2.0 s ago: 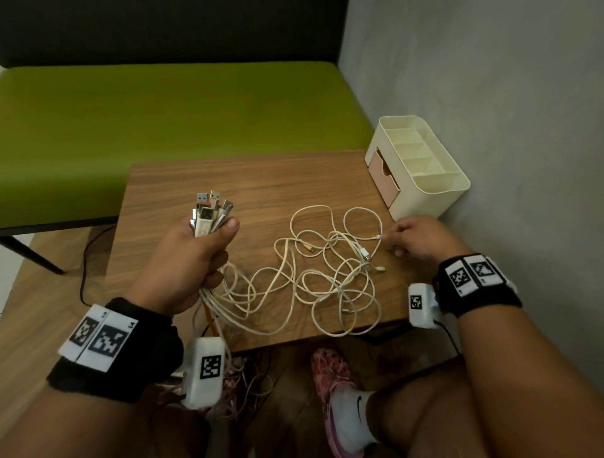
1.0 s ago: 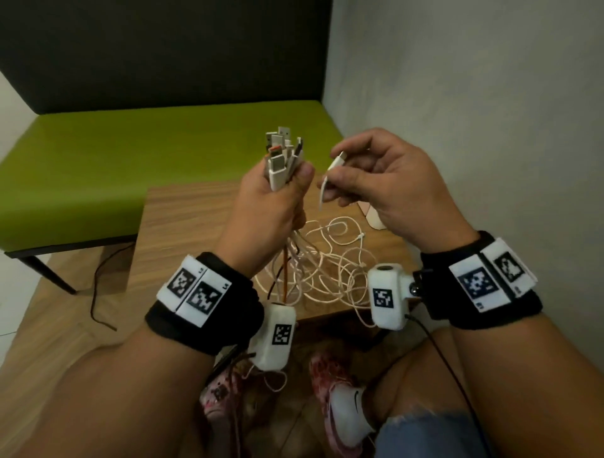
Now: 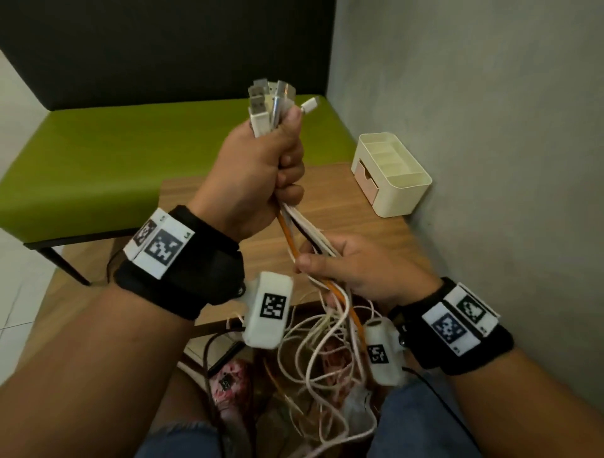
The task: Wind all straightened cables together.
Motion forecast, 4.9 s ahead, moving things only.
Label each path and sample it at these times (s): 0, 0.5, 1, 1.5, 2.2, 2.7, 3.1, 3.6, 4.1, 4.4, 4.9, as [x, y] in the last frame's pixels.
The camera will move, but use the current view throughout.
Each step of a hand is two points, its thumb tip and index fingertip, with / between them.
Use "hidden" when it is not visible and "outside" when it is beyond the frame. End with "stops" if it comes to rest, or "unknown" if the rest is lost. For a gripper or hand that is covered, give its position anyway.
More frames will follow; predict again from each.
bundle of white, orange and black cables: [304, 236] [286, 233] [299, 227] [290, 287] [280, 279] [285, 335] [305, 341] [323, 341] [311, 290] [303, 276] [298, 274]
left hand: [299, 115]/[295, 129] [280, 113]/[276, 123] [244, 84]/[235, 109] [293, 172]/[285, 183] [262, 121]/[250, 151] [301, 267]/[307, 269] [325, 293]/[331, 291] [350, 297]/[354, 295] [311, 199]/[288, 198] [267, 184]/[239, 191] [222, 189]/[191, 196]
right hand: [293, 260]/[297, 268] [311, 259]/[303, 188] [304, 275]/[306, 266] [306, 297]/[294, 230] [307, 319]/[284, 265] [295, 280]/[315, 189] [298, 283]/[291, 241] [316, 283]/[317, 207] [306, 329]/[314, 334] [329, 316]/[334, 314] [344, 303]/[342, 306]

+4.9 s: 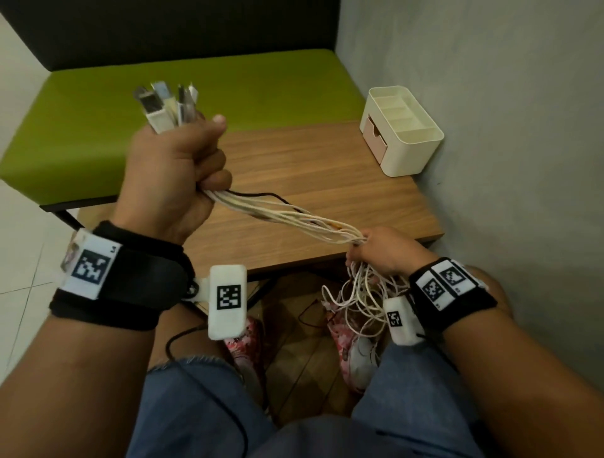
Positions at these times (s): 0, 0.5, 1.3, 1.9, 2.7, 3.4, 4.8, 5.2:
bundle of white, orange and black cables: [302, 221] [312, 191] outside [281, 118] [286, 163] [278, 162] [268, 139] [290, 132]
left hand: [223, 128]/[193, 133] [210, 149]/[178, 152] outside [248, 80]/[229, 82] [227, 135]/[212, 133] [211, 139]/[194, 132] [233, 113]/[218, 118] [277, 105]/[267, 115]
right hand: [348, 254]/[346, 258] [355, 194]/[351, 193] outside [304, 90]/[296, 80] [345, 168]/[343, 171] [354, 123]/[356, 121] [291, 137]/[286, 113] [278, 164]/[281, 166]

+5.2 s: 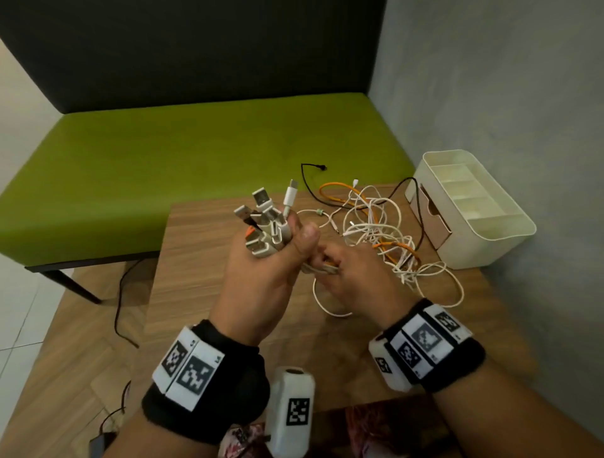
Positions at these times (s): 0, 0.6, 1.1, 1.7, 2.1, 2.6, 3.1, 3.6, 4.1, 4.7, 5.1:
bundle of white, orange and black cables: [330, 241] [328, 246] [340, 245] [345, 241] [347, 239] [346, 240] [339, 233] [321, 250] [327, 262] [341, 244] [326, 208]
left hand: [320, 227]/[302, 239] [324, 245]/[320, 217] [348, 267]/[356, 258] [346, 261]/[349, 252] [335, 264]/[348, 265] [349, 256]/[358, 256] [346, 206]/[323, 244] [289, 192]/[276, 221] [284, 192]/[280, 220] [354, 279]/[356, 260] [306, 214]/[307, 226]
right hand: [309, 270]/[311, 267] [308, 276]/[311, 271] [302, 275]/[307, 194] [317, 236]/[310, 215] [320, 231]/[312, 213] [330, 223]/[323, 185] [317, 262]/[322, 270] [322, 284]/[328, 212] [326, 274]/[329, 266] [347, 251]/[333, 243] [368, 227]/[377, 201]

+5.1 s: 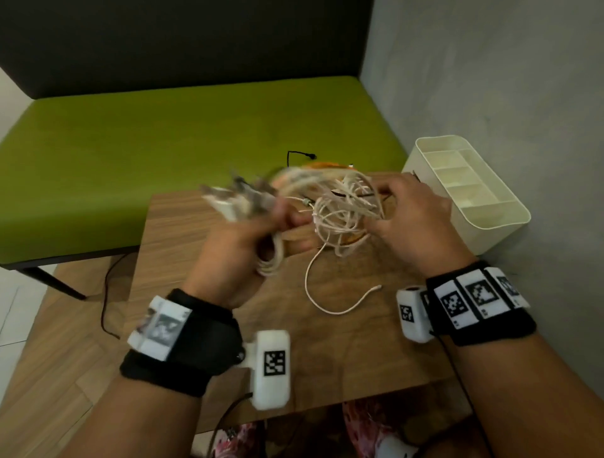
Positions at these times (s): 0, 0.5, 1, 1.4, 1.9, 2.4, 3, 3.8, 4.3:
bundle of white, orange and black cables: [311, 198] [304, 199] [307, 210] [302, 187] [317, 214] [318, 225] [300, 188] [299, 222] [266, 218]
left hand: [289, 206]/[290, 218] [278, 202]/[259, 220] [283, 206]/[258, 237] [245, 180]/[237, 218] [289, 218]/[265, 230] [328, 248]/[317, 251] [286, 201]/[299, 207] [313, 205]/[312, 202] [188, 155]/[190, 191]
right hand: [358, 218]/[367, 190] [338, 237]/[335, 177] [334, 235]/[340, 231] [378, 228]/[376, 181] [376, 285]/[357, 184] [324, 239]/[318, 225] [321, 210]/[326, 217] [301, 256]/[300, 243] [336, 255]/[366, 181]

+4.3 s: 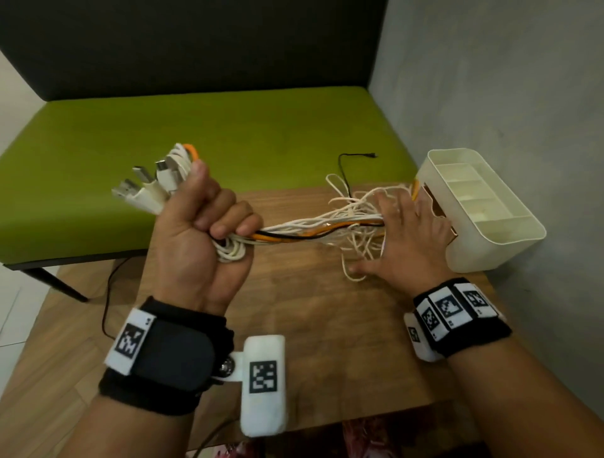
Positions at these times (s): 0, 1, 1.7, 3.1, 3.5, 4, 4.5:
bundle of white, orange and black cables: [283, 229] [291, 253] [296, 265] [291, 262] [263, 245] [277, 250] [275, 242]
left hand: [208, 164]/[207, 201] [281, 196]/[254, 220] [292, 210]/[259, 230] [265, 201]/[243, 226] [197, 180]/[185, 212] [225, 184]/[211, 214] [227, 185]/[212, 214]
right hand: [346, 266]/[378, 192] [324, 271]/[322, 262] [316, 322]/[308, 275] [338, 263]/[336, 242] [368, 296]/[365, 206] [301, 293]/[335, 279] [353, 284]/[363, 232]

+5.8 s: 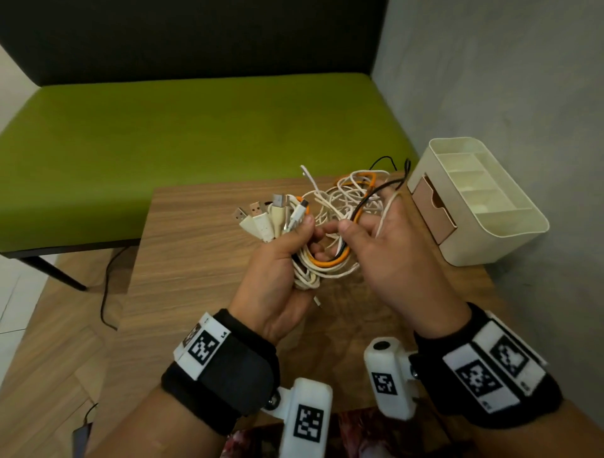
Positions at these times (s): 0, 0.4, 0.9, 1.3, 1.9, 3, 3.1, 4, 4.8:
bundle of white, orange and black cables: [316, 231] [328, 234] [322, 235] [316, 235] [307, 231] [318, 240] [318, 242] [302, 232] [301, 207]
left hand: [315, 219]/[330, 233] [341, 234]/[356, 233] [343, 262]/[351, 239] [335, 255]/[339, 251] [331, 239]/[333, 232] [334, 268]/[337, 259] [330, 274]/[335, 267] [301, 258]/[295, 254] [307, 222]/[298, 232]
right hand: [337, 219]/[361, 185] [338, 234]/[340, 250] [318, 278]/[318, 204] [344, 229]/[345, 221] [339, 240]/[326, 226] [349, 236]/[347, 210] [355, 258]/[345, 171] [362, 291]/[384, 194] [334, 216]/[334, 218]

